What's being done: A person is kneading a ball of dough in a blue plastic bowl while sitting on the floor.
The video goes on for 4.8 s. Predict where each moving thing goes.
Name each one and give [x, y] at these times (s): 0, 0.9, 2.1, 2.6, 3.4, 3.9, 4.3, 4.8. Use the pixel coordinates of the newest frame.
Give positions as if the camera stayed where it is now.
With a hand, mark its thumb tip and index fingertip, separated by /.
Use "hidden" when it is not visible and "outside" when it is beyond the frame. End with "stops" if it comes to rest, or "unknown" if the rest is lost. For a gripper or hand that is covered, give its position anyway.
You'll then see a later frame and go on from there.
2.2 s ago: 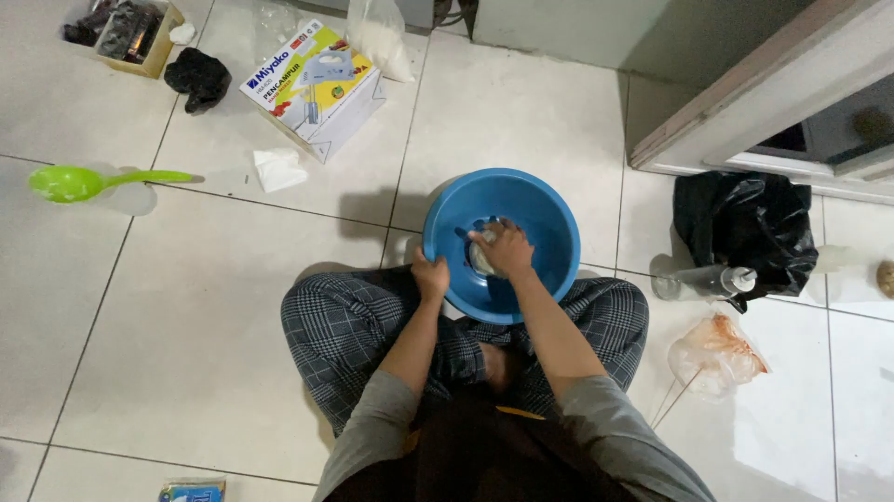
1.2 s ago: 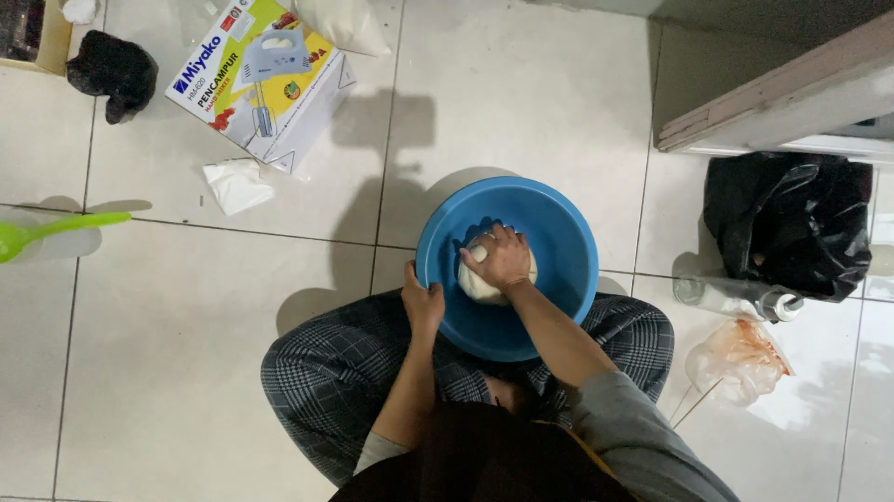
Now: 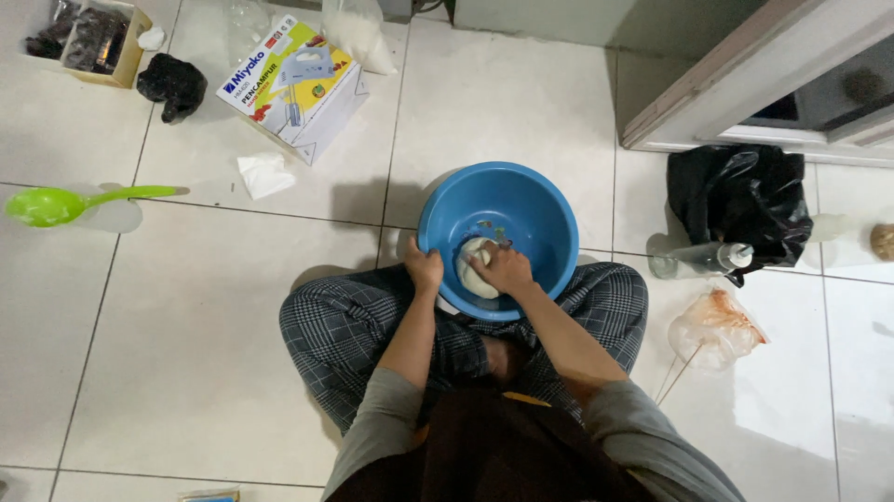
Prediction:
ball of pale dough: [483, 268] [481, 270] [493, 252] [497, 259] [509, 239] [488, 251] [493, 257] [492, 282]
left hand: [435, 251]/[414, 236] [433, 257]/[413, 241] [437, 265]/[429, 250] [440, 256]/[420, 241] [435, 253]/[419, 235] [442, 256]/[428, 239] [446, 255]/[423, 241] [444, 263]/[422, 250]
right hand: [471, 257]/[486, 251] [463, 265]/[475, 230] [464, 223]/[479, 221] [468, 233]/[489, 231] [550, 219]/[540, 226] [500, 247]/[513, 243] [506, 258]/[497, 237] [459, 287]/[470, 263]

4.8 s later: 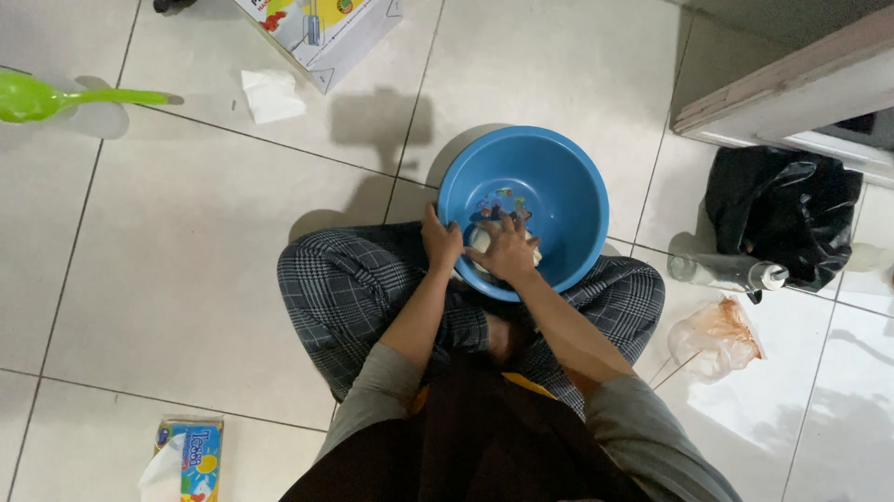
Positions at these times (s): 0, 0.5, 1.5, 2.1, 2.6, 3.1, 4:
ball of pale dough: [501, 251] [499, 234] [500, 223] [497, 257] [510, 229] [497, 243] [491, 247]
right hand: [466, 252]/[481, 227] [465, 210]/[483, 205] [480, 178]/[492, 188] [485, 232]/[495, 225] [512, 225]/[529, 199] [518, 237]/[521, 201] [456, 226]/[476, 222]

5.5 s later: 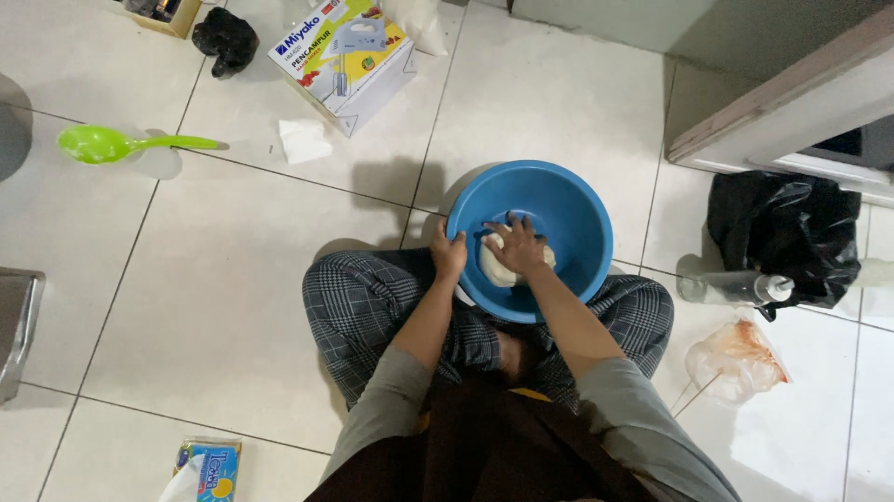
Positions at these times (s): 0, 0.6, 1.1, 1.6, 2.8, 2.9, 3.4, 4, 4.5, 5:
ball of pale dough: [513, 258] [514, 269] [503, 244] [503, 240] [513, 246] [514, 241] [523, 227] [521, 226] [521, 247] [510, 271]
left hand: [462, 231]/[448, 218] [456, 226]/[437, 213] [459, 233]/[438, 217] [461, 238]/[440, 221] [460, 249]/[442, 229] [460, 253]/[443, 232] [462, 251]/[442, 232] [467, 255]/[443, 239] [460, 249]/[448, 234] [459, 245]/[445, 230]
right hand: [489, 239]/[489, 225] [508, 266]/[525, 250] [507, 253]/[523, 242] [483, 251]/[486, 233] [482, 226]/[501, 218] [484, 218]/[502, 214] [500, 192]/[512, 193] [509, 190]/[521, 189] [508, 222]/[514, 204] [498, 260]/[504, 257]

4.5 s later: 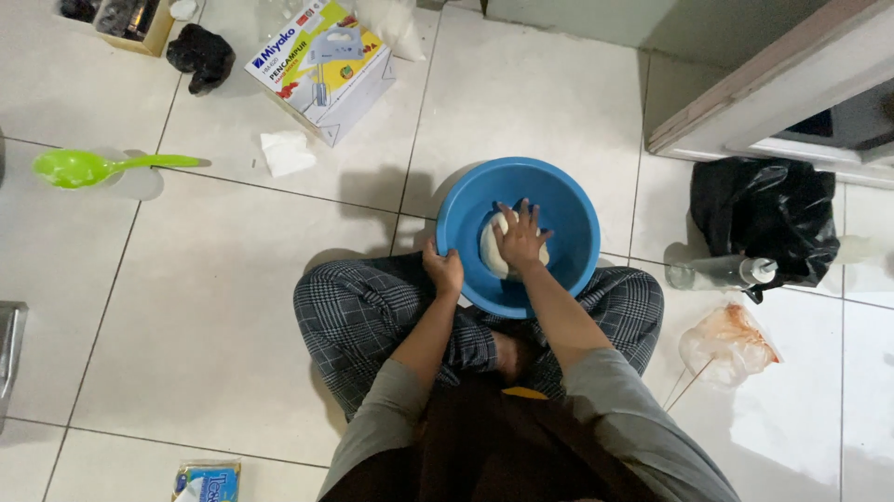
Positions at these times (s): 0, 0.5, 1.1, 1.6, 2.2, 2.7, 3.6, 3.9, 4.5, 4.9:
ball of pale dough: [511, 245] [501, 269] [506, 274] [504, 270] [503, 259] [504, 248] [508, 270] [506, 290] [505, 283] [504, 277]
left hand: [451, 251]/[439, 236] [450, 246]/[436, 233] [448, 250]/[436, 240] [452, 258]/[438, 243] [451, 260]/[436, 249] [448, 269]/[432, 252] [451, 257]/[444, 243] [447, 257]/[436, 244] [448, 259]/[430, 247] [453, 264]/[439, 251]
right hand: [497, 222]/[502, 204] [489, 259]/[494, 256] [467, 278]/[481, 254] [464, 260]/[473, 252] [471, 229]/[478, 218] [481, 210]/[484, 212] [483, 259]/[489, 250] [491, 277]/[502, 275] [476, 298]/[486, 271] [468, 268]/[480, 260]

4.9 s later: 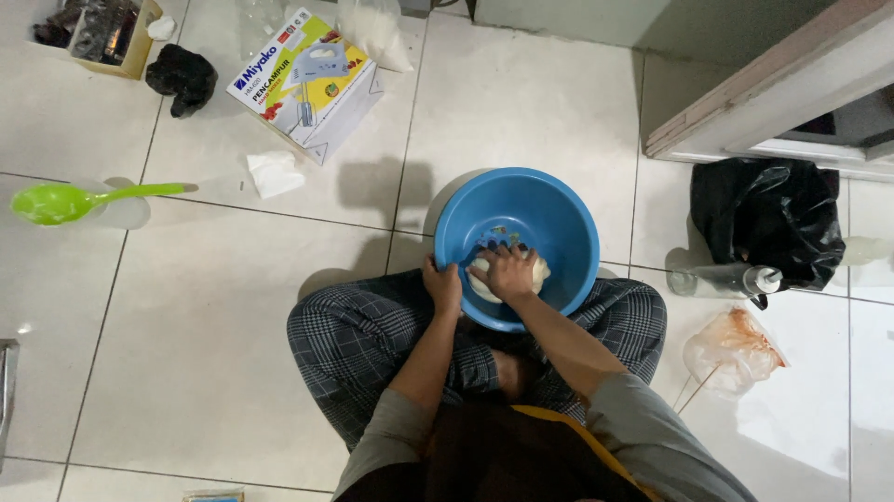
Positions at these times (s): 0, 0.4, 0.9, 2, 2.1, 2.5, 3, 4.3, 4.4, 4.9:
ball of pale dough: [506, 275] [508, 269] [507, 257] [502, 284] [502, 291] [518, 254] [504, 258] [502, 274] [501, 272] [500, 257]
left hand: [453, 265]/[438, 251] [456, 280]/[441, 270] [458, 286]/[449, 275] [448, 264]/[434, 252] [447, 262]/[427, 250] [447, 264]/[433, 251] [454, 269]/[427, 259] [460, 282]/[448, 274] [457, 283]/[446, 275] [457, 293]/[448, 277]
right hand: [468, 268]/[480, 259] [466, 242]/[482, 247] [470, 218]/[479, 224] [480, 304]/[483, 268] [488, 300]/[494, 275] [537, 251]/[556, 243] [525, 262]/[521, 227] [459, 270]/[473, 248] [458, 266]/[475, 250] [460, 237]/[477, 237]

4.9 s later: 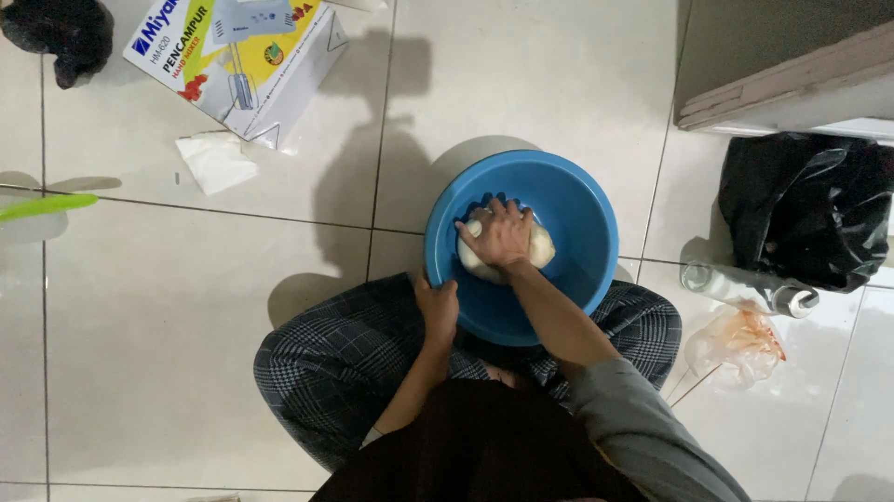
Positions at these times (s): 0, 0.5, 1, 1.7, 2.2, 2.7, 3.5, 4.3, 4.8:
ball of pale dough: [504, 247] [506, 231] [507, 253] [513, 269] [511, 260] [514, 265] [499, 275] [502, 263] [504, 253]
left hand: [455, 286]/[444, 267] [448, 282]/[439, 278] [447, 268]/[434, 252] [444, 250]/[417, 228] [445, 254]/[423, 230] [443, 252]/[418, 230] [444, 268]/[424, 252] [450, 293]/[432, 273] [446, 291]/[435, 282]
right hand: [457, 223]/[477, 220] [464, 195]/[476, 198] [469, 224]/[485, 220] [512, 273]/[530, 258] [524, 250]/[540, 215] [509, 229]/[532, 209] [458, 285]/[475, 257] [461, 233]/[477, 231] [472, 207]/[483, 209]

